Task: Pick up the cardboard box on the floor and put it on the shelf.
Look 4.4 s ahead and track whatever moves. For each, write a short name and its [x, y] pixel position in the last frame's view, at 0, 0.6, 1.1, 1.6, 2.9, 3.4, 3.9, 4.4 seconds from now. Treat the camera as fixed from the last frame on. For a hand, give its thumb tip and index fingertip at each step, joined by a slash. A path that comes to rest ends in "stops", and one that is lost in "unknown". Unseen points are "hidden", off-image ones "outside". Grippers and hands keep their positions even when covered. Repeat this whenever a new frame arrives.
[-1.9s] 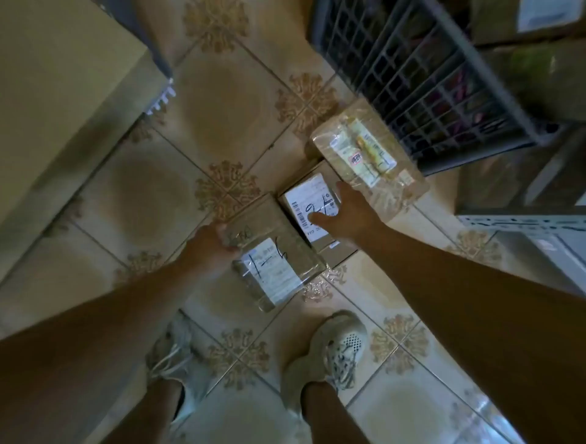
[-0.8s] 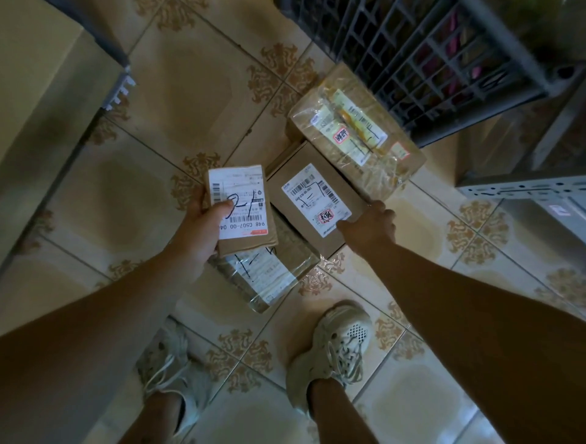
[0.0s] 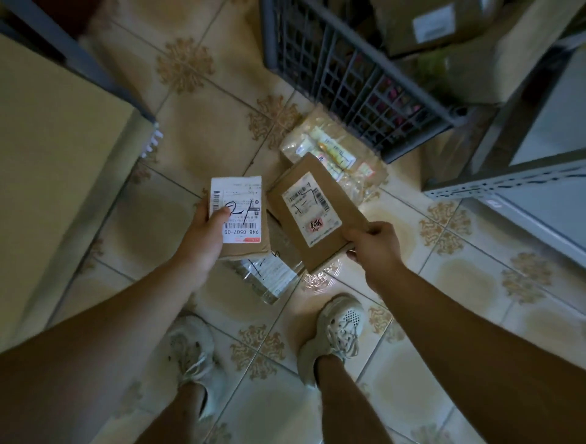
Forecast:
small cardboard box marked 2-1: [238, 217] hidden hidden hidden hidden outside outside outside
flat cardboard box with red-stamped white label: [315, 211] hidden hidden hidden hidden outside outside outside

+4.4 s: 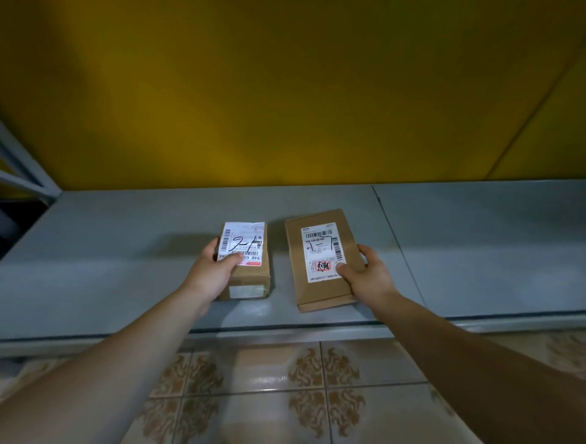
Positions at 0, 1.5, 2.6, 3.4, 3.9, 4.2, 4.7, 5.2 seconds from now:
small cardboard box marked 2-1: [244, 259] [299, 230] [329, 183] stops
flat cardboard box with red-stamped white label: [324, 259] [359, 252] [383, 242] [437, 219] [438, 195] [437, 193] [466, 174] [466, 174]
left hand: [240, 253]/[236, 241] [302, 243]/[285, 214] [321, 205]/[314, 173] [355, 252]/[334, 227] [355, 252]/[336, 226] [357, 250]/[335, 225] [360, 269]/[342, 240] unknown
right hand: [338, 263]/[355, 245] [358, 263]/[371, 242] [361, 276]/[370, 247] [412, 237]/[420, 217] [401, 208]/[419, 193] [400, 204]/[421, 187] [433, 245]/[454, 232] unknown

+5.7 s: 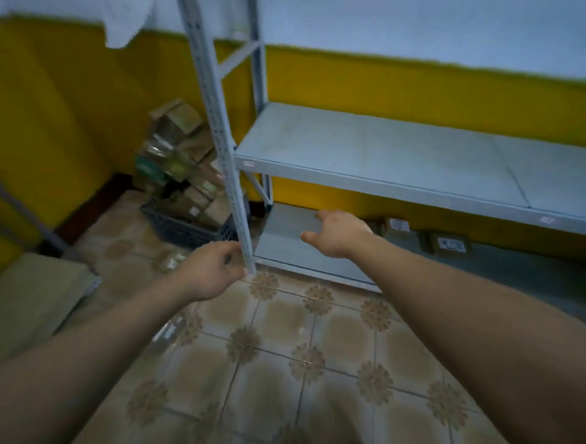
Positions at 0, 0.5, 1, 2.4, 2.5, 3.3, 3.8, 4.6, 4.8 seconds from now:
cardboard box with white and blue label: hidden [165, 291] [165, 291] [166, 295] [166, 296] [147, 278] [149, 270] [139, 182] [135, 160]
left hand: [248, 268]/[242, 242] [28, 311]/[19, 295] [72, 279]/[62, 281] [138, 330]/[116, 339] [139, 331]/[119, 338] [141, 282]/[130, 285] [142, 275]/[131, 277] [129, 188]/[121, 184] [125, 169]/[115, 161]
right hand: [298, 231]/[316, 210] [75, 243]/[102, 221] [113, 224]/[127, 217] [163, 292]/[172, 282] [163, 293]/[171, 282] [150, 271]/[155, 270] [168, 251]/[176, 248] [148, 173]/[161, 170] [148, 152]/[159, 147]

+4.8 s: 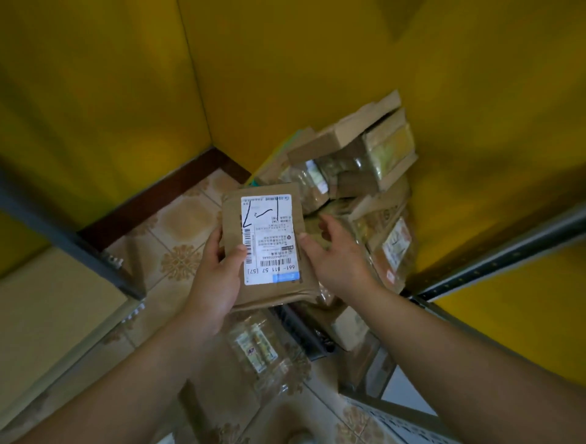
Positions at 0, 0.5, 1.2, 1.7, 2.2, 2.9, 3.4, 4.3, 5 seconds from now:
cardboard box with white and blue label: [269, 244] [261, 168] [245, 173] [88, 187] hidden hidden hidden hidden hidden
flat cardboard box with small red-edged sticker: [346, 128] [355, 120] [343, 127] [306, 127] hidden hidden hidden hidden hidden
left hand: [239, 245]/[225, 222] [225, 159]/[208, 131] [209, 162]/[192, 140] outside unknown
right hand: [301, 229]/[322, 207] [334, 100]/[367, 81] [347, 118]/[355, 117] [332, 213]/[395, 160] unknown

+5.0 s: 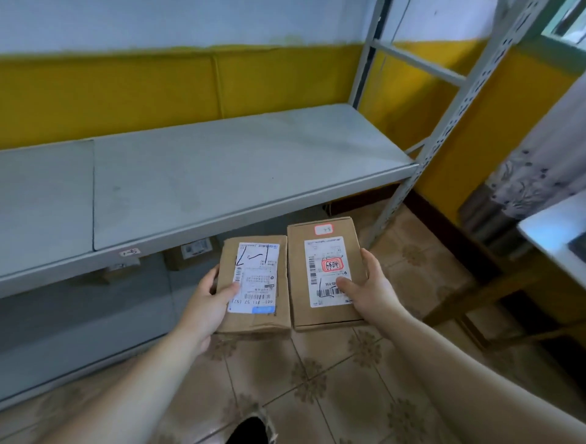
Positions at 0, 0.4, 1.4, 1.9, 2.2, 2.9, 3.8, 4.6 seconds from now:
cardboard box with white and blue label: [254, 284] [263, 271] [260, 265] [264, 256] [256, 240] [261, 232] stops
flat cardboard box with small red-edged sticker: [327, 273] [323, 254] [288, 253] [293, 252] [292, 247] [298, 242] [305, 219] [310, 225]
left hand: [238, 283]/[229, 263] [253, 269]/[239, 260] [255, 264]/[252, 258] [276, 261]/[261, 248] [257, 248]/[258, 234] [268, 244]/[260, 233] [282, 262]/[270, 251] [291, 265]/[285, 253]
right hand: [337, 277]/[359, 247] [332, 255]/[343, 233] [294, 253]/[296, 242] [294, 258]/[293, 246] [292, 253]/[293, 242] [296, 246]/[298, 237] [293, 230]/[297, 220] [314, 249]/[322, 238]

